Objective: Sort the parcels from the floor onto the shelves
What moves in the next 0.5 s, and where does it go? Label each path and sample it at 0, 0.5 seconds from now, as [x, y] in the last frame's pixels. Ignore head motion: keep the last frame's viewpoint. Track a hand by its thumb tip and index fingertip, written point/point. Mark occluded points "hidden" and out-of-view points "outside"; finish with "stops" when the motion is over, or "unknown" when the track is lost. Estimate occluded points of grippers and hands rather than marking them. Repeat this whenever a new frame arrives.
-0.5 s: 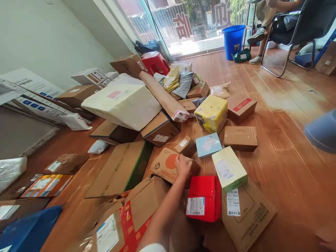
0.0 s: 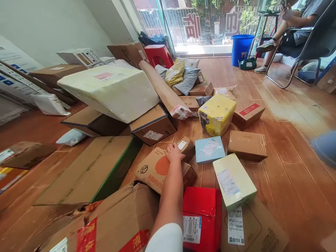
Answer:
cardboard box with orange print: [160, 169] [163, 186]
small brown cardboard box: [185, 147] [278, 187]
left hand: [184, 156]/[174, 144] [141, 219]/[143, 218]

